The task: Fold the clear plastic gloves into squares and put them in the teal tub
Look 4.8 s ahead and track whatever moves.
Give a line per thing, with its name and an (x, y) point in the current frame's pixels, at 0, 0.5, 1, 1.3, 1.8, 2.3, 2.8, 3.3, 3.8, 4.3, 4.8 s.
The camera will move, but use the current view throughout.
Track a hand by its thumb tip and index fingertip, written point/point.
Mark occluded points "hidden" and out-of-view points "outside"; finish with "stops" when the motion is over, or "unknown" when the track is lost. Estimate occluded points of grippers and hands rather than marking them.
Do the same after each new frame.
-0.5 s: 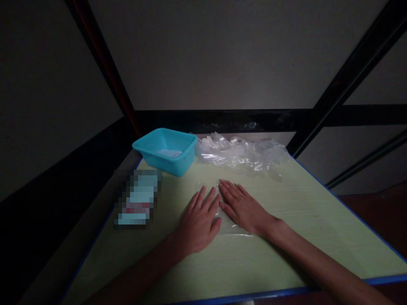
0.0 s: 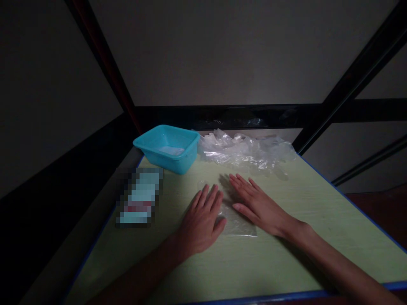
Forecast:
clear plastic glove: (229, 215) (231, 210) (232, 211) (231, 211) (231, 209) (228, 206) (228, 204) (232, 212) (221, 214) (217, 208) (230, 211)
left hand: (224, 219)/(222, 195) (225, 224)/(230, 200) (228, 228)/(229, 201) (229, 228)/(228, 199) (231, 230)/(228, 199) (211, 227)/(220, 207) (207, 199)/(211, 201) (213, 196)/(200, 200) (210, 192)/(207, 195) (199, 185)/(200, 178) (226, 226)/(230, 196)
right hand: (232, 206)/(226, 182) (251, 244)/(243, 239) (252, 244)/(244, 243) (251, 244)/(250, 249) (249, 238)/(241, 235) (254, 231)/(240, 226) (266, 209)/(254, 205) (279, 209)/(273, 201) (235, 196)/(234, 191) (233, 194)/(232, 193) (240, 199)/(240, 200)

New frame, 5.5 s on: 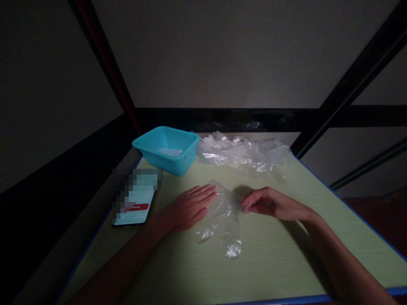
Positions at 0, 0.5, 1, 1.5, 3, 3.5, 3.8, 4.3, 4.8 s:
clear plastic glove: (221, 216) (224, 217) (222, 215) (210, 209) (219, 216) (222, 211) (225, 213) (225, 214) (224, 209)
left hand: (207, 210)/(218, 195) (212, 220)/(225, 212) (208, 216)/(220, 209) (198, 197)/(209, 194) (201, 187)/(205, 190) (218, 243)/(218, 217) (219, 250)/(221, 231) (202, 232)/(206, 239) (207, 221)/(203, 226)
right hand: (249, 210)/(243, 210) (248, 208)/(245, 210) (240, 205)/(240, 207) (220, 190)/(221, 192) (246, 211)/(237, 209) (249, 245)/(235, 239) (250, 245)/(237, 240) (248, 241)/(243, 243) (239, 209)/(247, 219)

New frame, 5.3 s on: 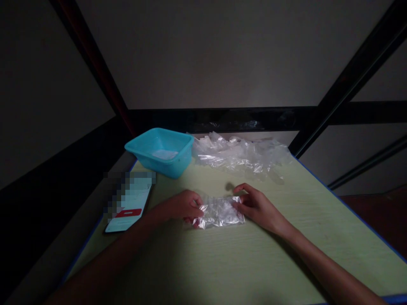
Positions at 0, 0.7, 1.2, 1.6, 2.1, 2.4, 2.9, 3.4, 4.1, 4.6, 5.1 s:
clear plastic glove: (218, 212) (214, 210) (215, 210) (217, 211) (216, 212) (218, 211) (209, 203) (207, 203) (215, 211) (203, 206) (203, 206)
left hand: (202, 215)/(201, 211) (194, 222)/(194, 204) (189, 196)/(189, 191) (197, 194)/(195, 186) (194, 197)/(196, 187) (195, 197)/(199, 189) (248, 241)/(243, 206) (247, 245)/(251, 219) (206, 227)/(204, 197) (255, 243)/(240, 203) (255, 234)/(233, 200)
right hand: (233, 205)/(233, 195) (233, 202)/(233, 192) (238, 198)/(237, 189) (239, 201)/(235, 190) (240, 203)/(234, 192) (244, 199)/(239, 189) (247, 199)/(241, 187) (246, 199)/(240, 188) (231, 227)/(227, 200) (235, 225)/(227, 201) (236, 225)/(228, 201)

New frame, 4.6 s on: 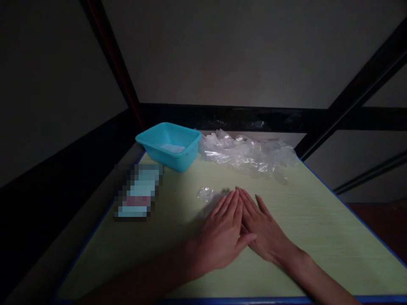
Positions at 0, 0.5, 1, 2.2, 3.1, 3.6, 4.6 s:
clear plastic glove: (209, 199) (208, 199) (208, 200) (225, 206) stops
left hand: (258, 235)/(244, 198) (258, 228)/(237, 196) (248, 229)/(230, 196) (229, 220)/(215, 192) (228, 218)/(212, 191) (228, 219)/(212, 191) (224, 219)/(212, 189)
right hand: (238, 218)/(232, 196) (240, 219)/(232, 196) (237, 219)/(233, 193) (237, 218)/(234, 192) (234, 219)/(238, 194) (245, 220)/(238, 218) (251, 216)/(245, 216)

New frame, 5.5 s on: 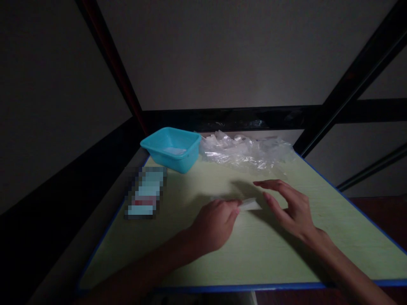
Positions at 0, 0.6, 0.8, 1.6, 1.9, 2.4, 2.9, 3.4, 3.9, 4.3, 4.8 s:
clear plastic glove: (244, 204) (218, 196) (219, 195) (222, 198) (222, 197) (222, 198) (220, 198) (222, 198) (224, 203) (224, 202) (223, 199)
left hand: (239, 207)/(243, 218) (213, 182)/(233, 186) (213, 183)/(232, 184) (215, 192)/(216, 190) (217, 193)/(216, 192) (213, 193)/(213, 193) (213, 195)/(212, 194) (211, 193)/(215, 195) (213, 195)/(214, 181) (212, 193)/(216, 195) (215, 191)/(214, 193)
right hand: (264, 194)/(255, 189) (231, 179)/(221, 189) (222, 192)/(222, 188) (222, 193)/(221, 191) (222, 191)/(222, 191) (224, 191)/(224, 190) (224, 195)/(224, 191) (224, 195)/(227, 194) (230, 193)/(229, 194) stops

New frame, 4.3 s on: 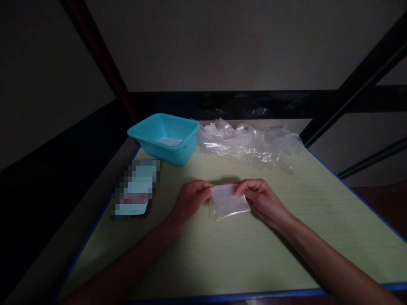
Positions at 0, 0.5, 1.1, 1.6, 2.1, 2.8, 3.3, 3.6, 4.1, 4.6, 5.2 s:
clear plastic glove: (228, 202) (226, 199) (223, 199) (223, 198) (227, 196) (227, 195) (230, 193) stops
left hand: (213, 191)/(218, 193) (217, 190)/(216, 191) (215, 187)/(215, 193) (216, 188)/(217, 193) (221, 198)/(220, 200) (220, 196)/(216, 202) (221, 198)/(221, 202) (221, 197)/(224, 197) (222, 196)/(222, 201) (221, 195)/(221, 201) (180, 159)/(172, 145)
right hand: (235, 192)/(235, 196) (236, 193)/(234, 196) (236, 191)/(228, 176) (228, 194)/(226, 182) (231, 188)/(230, 180) (228, 197)/(224, 187) (230, 195)/(229, 186) (230, 193)/(228, 190) (231, 192)/(229, 191) (232, 195)/(227, 191) (233, 193)/(232, 192)

